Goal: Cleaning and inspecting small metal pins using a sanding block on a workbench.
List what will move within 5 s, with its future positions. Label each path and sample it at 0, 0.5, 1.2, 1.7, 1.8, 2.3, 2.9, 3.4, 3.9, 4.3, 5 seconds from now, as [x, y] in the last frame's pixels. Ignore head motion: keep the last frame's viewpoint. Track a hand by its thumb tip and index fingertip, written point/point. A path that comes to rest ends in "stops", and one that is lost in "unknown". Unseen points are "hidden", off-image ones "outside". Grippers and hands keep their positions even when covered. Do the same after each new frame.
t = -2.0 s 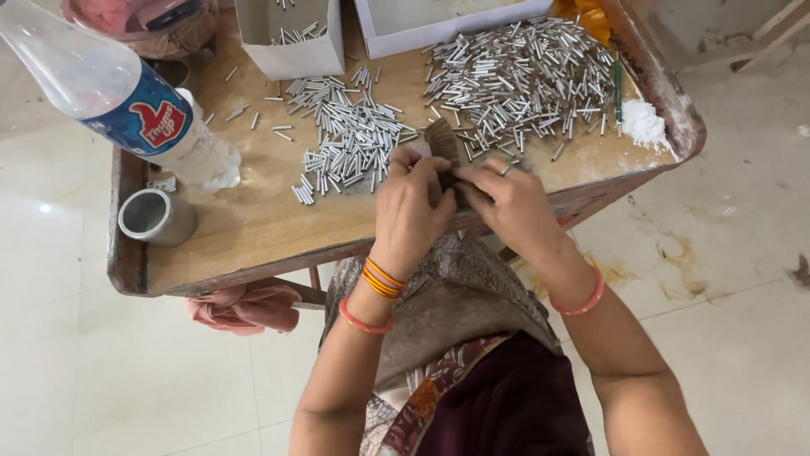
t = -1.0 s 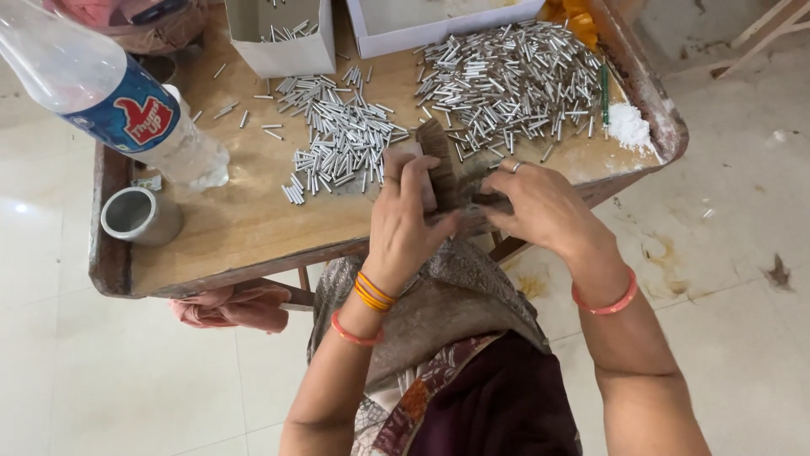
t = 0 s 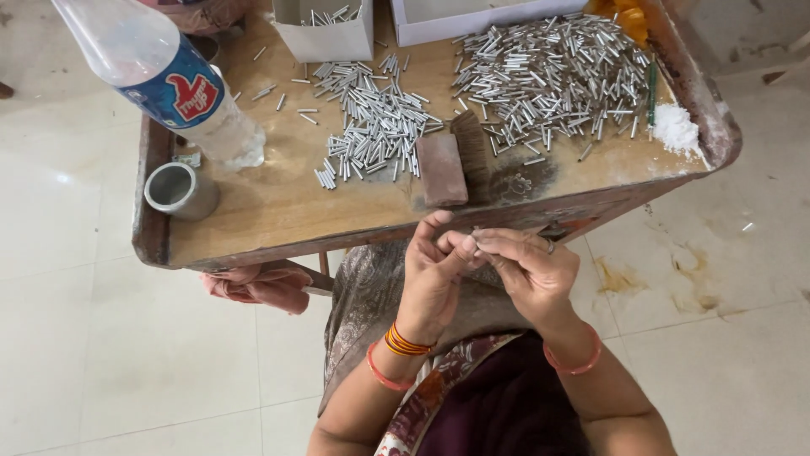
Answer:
left hand: [468, 240]/[452, 213] [403, 176]/[393, 171] [469, 250]/[443, 218] [465, 249]/[421, 228] [459, 247]/[419, 231] [449, 253]/[402, 228] [464, 219]/[432, 182] [458, 202]/[453, 174] [480, 190]/[476, 171] [478, 192]/[472, 171] [487, 246]/[462, 200]
right hand: [482, 248]/[485, 238] [518, 183]/[517, 181] [496, 244]/[492, 239] [486, 245]/[491, 236] [484, 253]/[485, 240] [469, 255]/[468, 243] [508, 172]/[530, 131] [491, 193]/[489, 178] [489, 191]/[491, 176] [513, 190]/[517, 178] [496, 247]/[502, 234]

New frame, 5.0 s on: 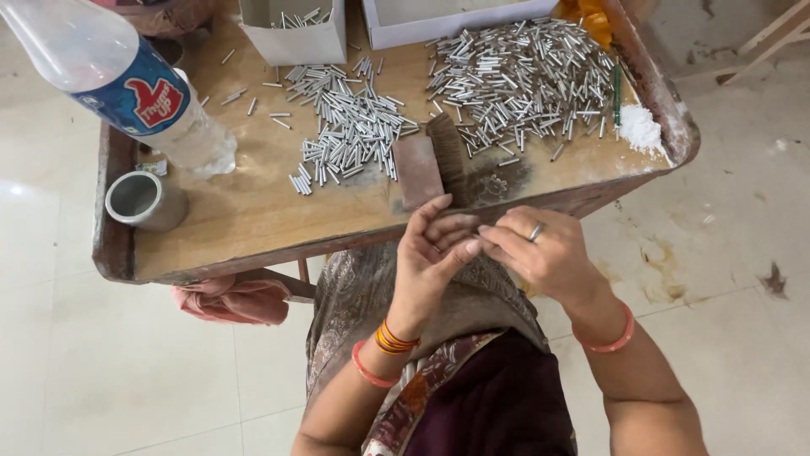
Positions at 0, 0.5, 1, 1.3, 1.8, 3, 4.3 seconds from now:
small silver pin: hidden hidden hidden hidden [443, 219] [456, 265] [460, 269]
left hand: [472, 242]/[446, 197] [443, 244]/[429, 216] [367, 175]/[363, 176] [365, 174]/[362, 174] [433, 227]/[432, 216] [444, 265]/[398, 242] [449, 262]/[421, 238]
right hand: [480, 243]/[486, 230] [456, 254]/[458, 242] [504, 184]/[502, 184] [501, 187]/[499, 185] [493, 228]/[489, 225] [464, 269]/[463, 255] [476, 273]/[474, 261]

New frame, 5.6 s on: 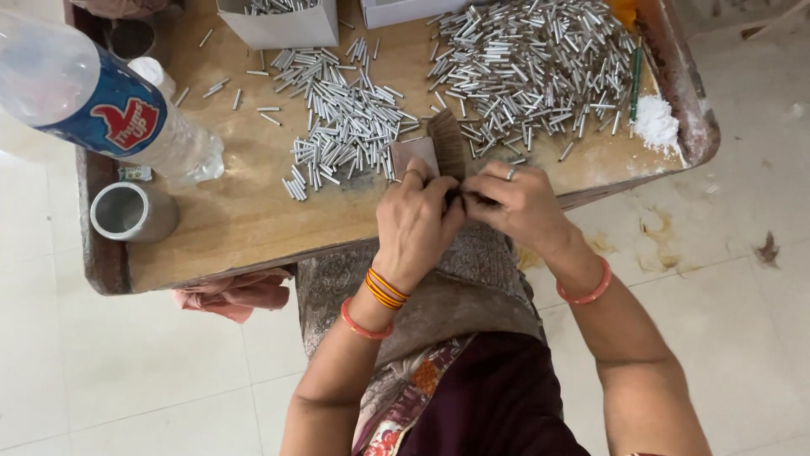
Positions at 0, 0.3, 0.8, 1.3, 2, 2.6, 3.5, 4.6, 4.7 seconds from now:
small silver pin: hidden hidden hidden hidden hidden hidden [455, 245] [443, 257] [439, 258]
left hand: [456, 202]/[452, 182] [452, 203]/[447, 192] [450, 237]/[428, 210] [465, 248]/[434, 207] [366, 179]/[361, 172] [356, 189]/[349, 187] [448, 249]/[395, 217] [431, 256]/[382, 229] [433, 258]/[381, 231]
right hand: [466, 203]/[466, 185] [471, 197]/[472, 189] [495, 213]/[498, 199] [479, 257]/[485, 253] [498, 185]/[497, 184] [490, 189]/[492, 186] [466, 240]/[466, 237] [454, 265]/[447, 245] [458, 255]/[448, 249]

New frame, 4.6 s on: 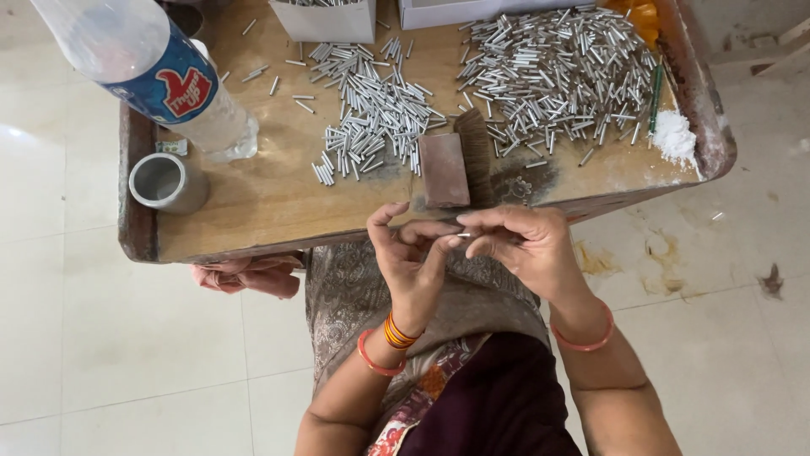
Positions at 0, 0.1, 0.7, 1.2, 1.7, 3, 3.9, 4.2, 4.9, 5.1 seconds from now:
left hand: [452, 234]/[407, 204] [454, 236]/[407, 205] [479, 215]/[444, 168] [443, 198]/[444, 171] [475, 189]/[474, 167] [492, 226]/[467, 185] [385, 166]/[381, 161] [463, 225]/[458, 207] [461, 226]/[418, 201] [456, 223]/[426, 209]
right hand: [473, 243]/[469, 222] [478, 233]/[470, 226] [520, 167]/[547, 128] [487, 195]/[488, 179] [485, 194]/[484, 176] [506, 239]/[510, 230] [518, 179]/[520, 177] [498, 218]/[495, 216] [483, 221]/[488, 215] [481, 234]/[481, 209]

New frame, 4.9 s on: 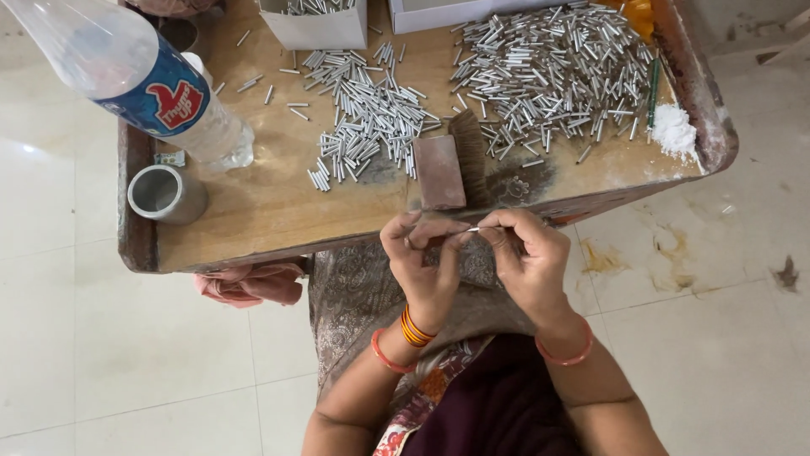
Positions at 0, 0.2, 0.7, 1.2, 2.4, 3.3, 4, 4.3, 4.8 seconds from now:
small silver pin: [473, 229] [469, 230] [456, 240] [460, 243] hidden hidden hidden hidden hidden
left hand: [461, 233]/[416, 209] [455, 230]/[424, 217] [449, 239]/[402, 215] [448, 245]/[402, 218] [467, 204]/[449, 165] [474, 180]/[469, 164] [475, 244]/[459, 207] [482, 236]/[457, 201] [430, 222]/[425, 208]
right hand: [482, 227]/[487, 221] [480, 240]/[479, 215] [465, 246]/[463, 235] [473, 248]/[466, 228] [506, 182]/[506, 147] [501, 170]/[505, 167] [504, 234]/[510, 227] [494, 248]/[505, 232] [504, 216]/[500, 215]

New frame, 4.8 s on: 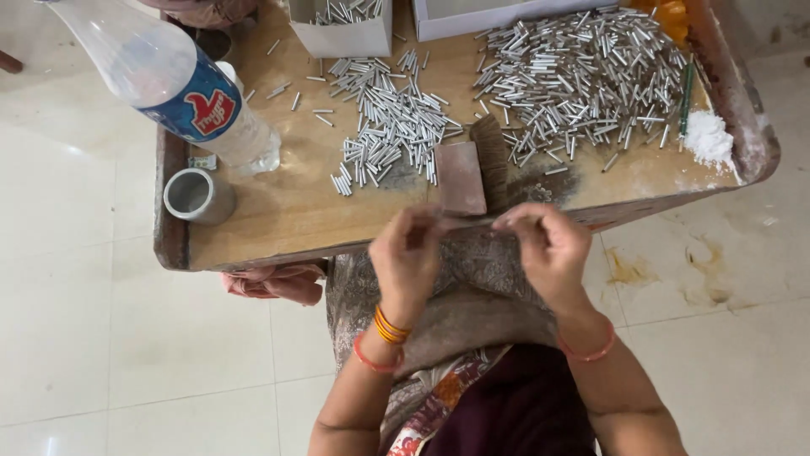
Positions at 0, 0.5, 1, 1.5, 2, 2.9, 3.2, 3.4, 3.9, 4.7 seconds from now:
left hand: [438, 221]/[433, 207] [391, 185]/[388, 180] [473, 238]/[438, 204] [460, 234]/[420, 216] [453, 241]/[406, 212] [489, 206]/[461, 154] [469, 185]/[468, 167] [487, 184]/[486, 153] [493, 183]/[488, 169] [496, 239]/[482, 202]
right hand: [512, 216]/[508, 214] [512, 197]/[513, 193] [496, 230]/[494, 225] [487, 241]/[485, 228] [478, 242]/[473, 231] [537, 173]/[527, 129] [502, 193]/[500, 175] [499, 183]/[494, 171] [502, 180]/[507, 170] [526, 232]/[532, 223]

